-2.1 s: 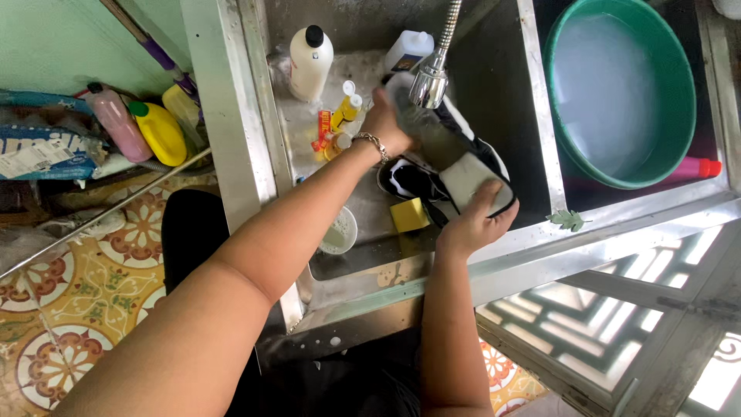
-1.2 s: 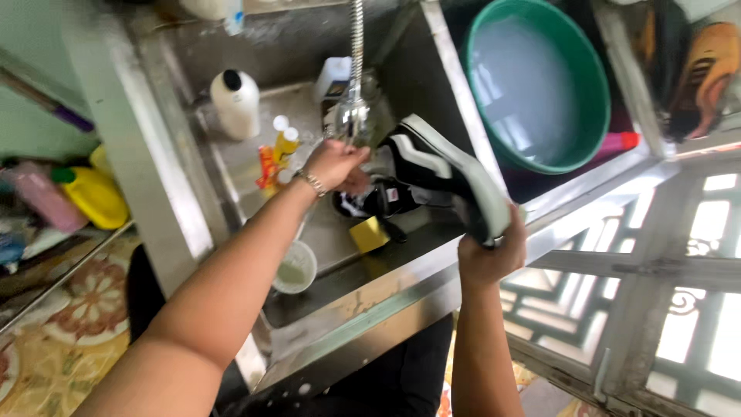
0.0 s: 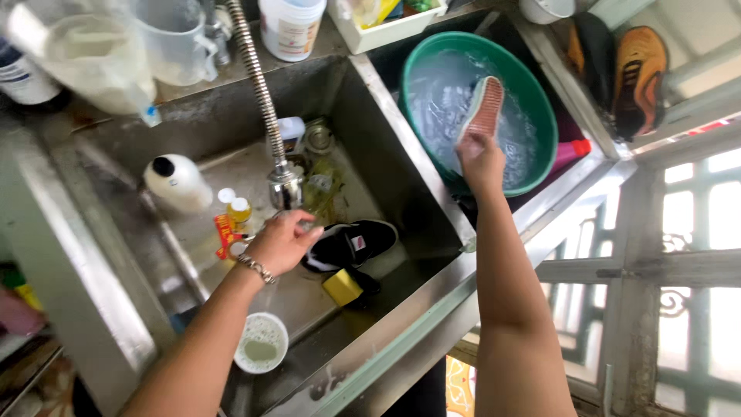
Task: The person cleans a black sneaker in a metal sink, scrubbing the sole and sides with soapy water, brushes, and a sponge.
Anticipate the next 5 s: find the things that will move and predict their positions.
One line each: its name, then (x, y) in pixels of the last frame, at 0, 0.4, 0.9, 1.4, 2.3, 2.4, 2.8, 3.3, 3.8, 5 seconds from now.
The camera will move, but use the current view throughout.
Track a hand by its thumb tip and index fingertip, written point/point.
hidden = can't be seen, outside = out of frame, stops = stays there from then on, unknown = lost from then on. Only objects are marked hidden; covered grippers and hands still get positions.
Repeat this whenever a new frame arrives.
black sneaker with white stripe: (350, 244) (350, 244) (350, 244) (351, 245) (348, 244) (348, 244) (348, 244) (348, 244) (348, 244) (366, 241)
dark shoe insole: hidden hidden hidden hidden (467, 153) (468, 138) (469, 152) (478, 131) hidden hidden
left hand: (319, 231)/(313, 222) (308, 198)/(296, 199) (317, 201)/(300, 198) (308, 200)/(317, 207) (312, 210)/(306, 218) (314, 215)/(309, 223) (312, 212)/(310, 219) (315, 206)/(309, 231) (313, 202)/(311, 200) (269, 183)/(272, 184)
right hand: (457, 146)/(471, 135) (287, 229)/(281, 227) (299, 216)/(310, 212) (364, 272)/(358, 247) (473, 160)/(481, 163) (470, 161)/(479, 161) (480, 162)/(484, 163) (484, 159)/(485, 158) (325, 206)/(325, 208) (306, 257)/(328, 258)

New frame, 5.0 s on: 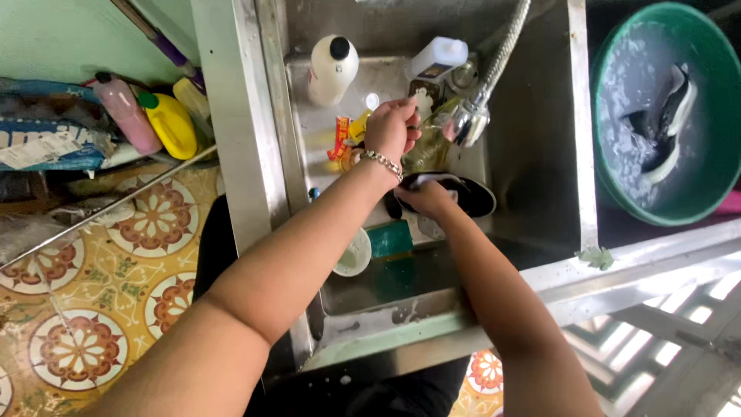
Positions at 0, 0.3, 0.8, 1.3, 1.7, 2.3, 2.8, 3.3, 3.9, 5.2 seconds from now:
black sneaker with white stripe: (449, 197) (449, 180) (445, 183) (448, 111) (450, 98) (454, 88) (456, 107) (440, 259) (411, 271) (393, 281)
small yellow scrub brush: hidden hidden hidden hidden (424, 176) (389, 230) (362, 253) (550, 288) (429, 296) (423, 288)
left hand: (414, 101)/(413, 104) (439, 120)/(433, 125) (473, 179)/(441, 146) (419, 166)/(433, 92) (431, 150)/(433, 94) (428, 138)/(431, 75) (419, 173)/(431, 115) (393, 352)/(435, 288) (399, 373)/(399, 309) (367, 380)/(369, 324)
right hand: (397, 188)/(414, 198) (431, 166)/(438, 173) (569, 165)/(510, 185) (432, 151)/(459, 153) (413, 184)/(445, 152) (402, 252)/(398, 223) (364, 263)/(364, 244) (551, 302)/(568, 273) (424, 317)/(425, 319) (411, 302)/(419, 298)

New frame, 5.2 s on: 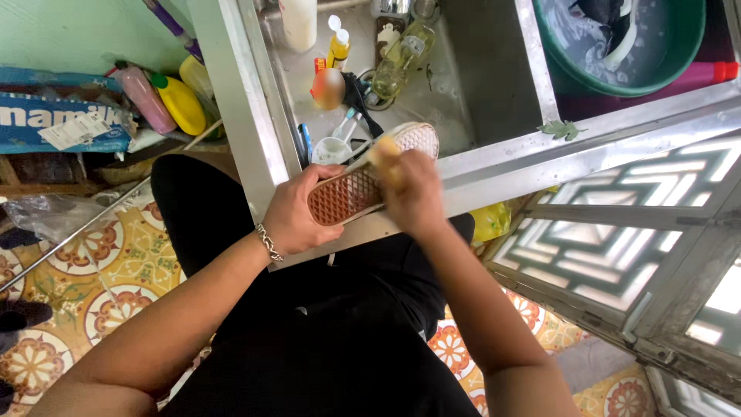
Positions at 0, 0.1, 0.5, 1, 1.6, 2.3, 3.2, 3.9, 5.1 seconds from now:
small yellow scrub brush: (386, 155) (413, 135) (446, 138) (380, 187) (356, 201) (337, 210) (314, 204) (319, 193) (307, 229)
left hand: (342, 228)/(336, 177) (344, 224)/(336, 174) (342, 227)/(336, 174) (344, 226)/(336, 178) (347, 218)/(344, 170) (359, 230)/(337, 182) (349, 219)/(329, 167) (344, 228)/(329, 169) (357, 210)/(330, 167)
right hand: (379, 171)/(383, 163) (412, 153)/(417, 151) (436, 142)/(444, 133) (373, 200)/(372, 187) (357, 218)/(362, 219) (334, 229)/(335, 219) (310, 223)/(308, 215) (329, 207)/(324, 206) (306, 244)/(298, 234)

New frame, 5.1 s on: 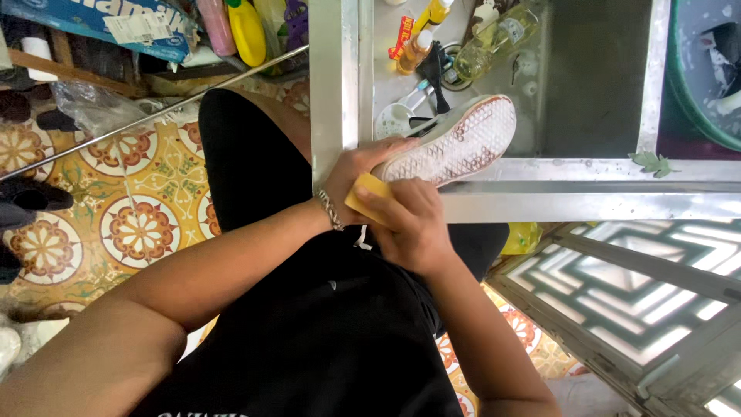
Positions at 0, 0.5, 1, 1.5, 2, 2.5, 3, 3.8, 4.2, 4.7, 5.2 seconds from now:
black sneaker with white stripe: (447, 148) (445, 153) (445, 150) (447, 154) (447, 151) (403, 93) (393, 81) (433, 154) (424, 174) (417, 169) (420, 164)
yellow and green sponge: hidden hidden hidden hidden hidden (459, 128) (441, 142) (580, 118) (521, 133) (466, 116) (495, 106)
small yellow scrub brush: (370, 197) (464, 180) (443, 185) (449, 174) (491, 171) (562, 115) (505, 118) stops
left hand: (429, 193)/(409, 139) (410, 206)/(417, 142) (409, 204)/(417, 143) (405, 212)/(417, 144) (404, 206)/(417, 142) (380, 154)/(360, 95) (365, 145)/(343, 81) (403, 209)/(410, 143) (384, 217)/(402, 163) (379, 210)/(384, 161) (383, 218)/(382, 163)
right hand: (363, 212)/(360, 200) (459, 187)/(464, 188) (435, 201)/(435, 202) (442, 193)/(442, 200) (483, 178)/(486, 183) (543, 124)/(567, 109) (448, 138)/(449, 122) (552, 138)/(587, 110) (486, 137)/(530, 98) (468, 135)/(464, 118) (492, 126)/(494, 121)

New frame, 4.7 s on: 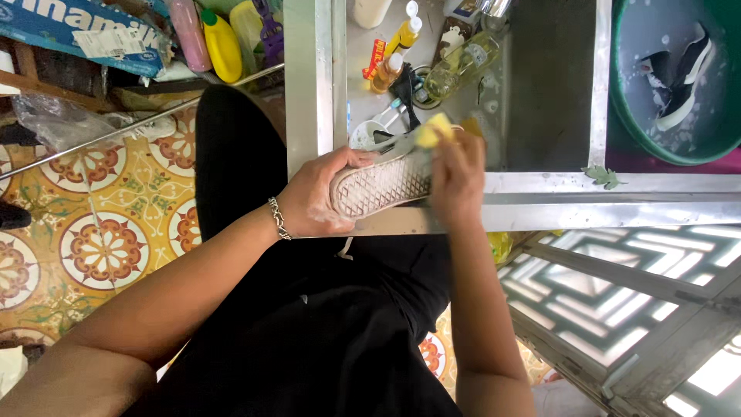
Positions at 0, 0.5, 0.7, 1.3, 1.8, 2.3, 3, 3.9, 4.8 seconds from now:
black sneaker with white stripe: (391, 181) (394, 176) (392, 178) (396, 175) (396, 173) (409, 161) (411, 160) (404, 164) (402, 163)
yellow and green sponge: (434, 132) (461, 123) (427, 139) (415, 145) (452, 122) (382, 162) (370, 169) (343, 202) (463, 156)
left hand: (356, 221)/(360, 173) (360, 228)/(358, 175) (358, 224)/(360, 175) (360, 225)/(362, 171) (364, 227)/(364, 169) (367, 219)/(367, 163) (372, 224)/(369, 161) (383, 205)/(370, 160) (372, 221)/(365, 161)
right hand: (439, 149)/(434, 133) (461, 141)/(462, 137) (434, 154)/(426, 154) (416, 152)/(413, 153) (456, 133)/(451, 132) (388, 169)/(384, 167) (387, 172)/(379, 175) (366, 204)/(357, 209) (467, 168)/(463, 167)

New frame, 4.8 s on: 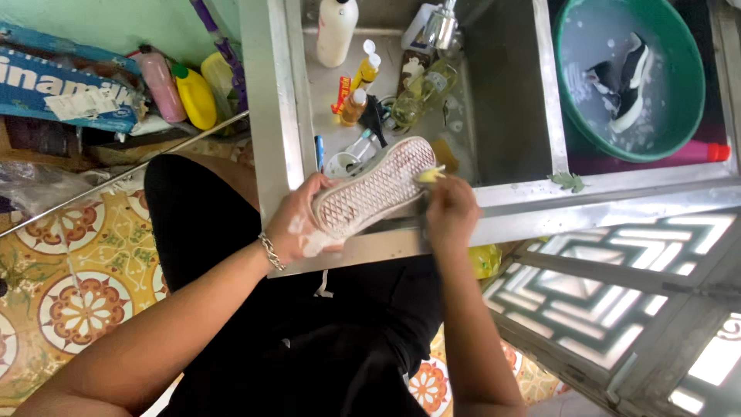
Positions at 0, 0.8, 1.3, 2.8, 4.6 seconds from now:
black sneaker with white stripe: (374, 189) (369, 190) (371, 189) (318, 119) hidden
yellow and green sponge: (428, 176) (432, 179) (465, 176) hidden hidden
left hand: (350, 248)/(338, 190) (325, 249)/(325, 188) (338, 249)/(329, 188) (298, 190)/(249, 139) (381, 167)/(386, 138)
right hand: (439, 186)/(435, 185) (422, 196)/(420, 196) (452, 184)/(483, 162) (370, 177)/(371, 165) (287, 121)/(292, 68)

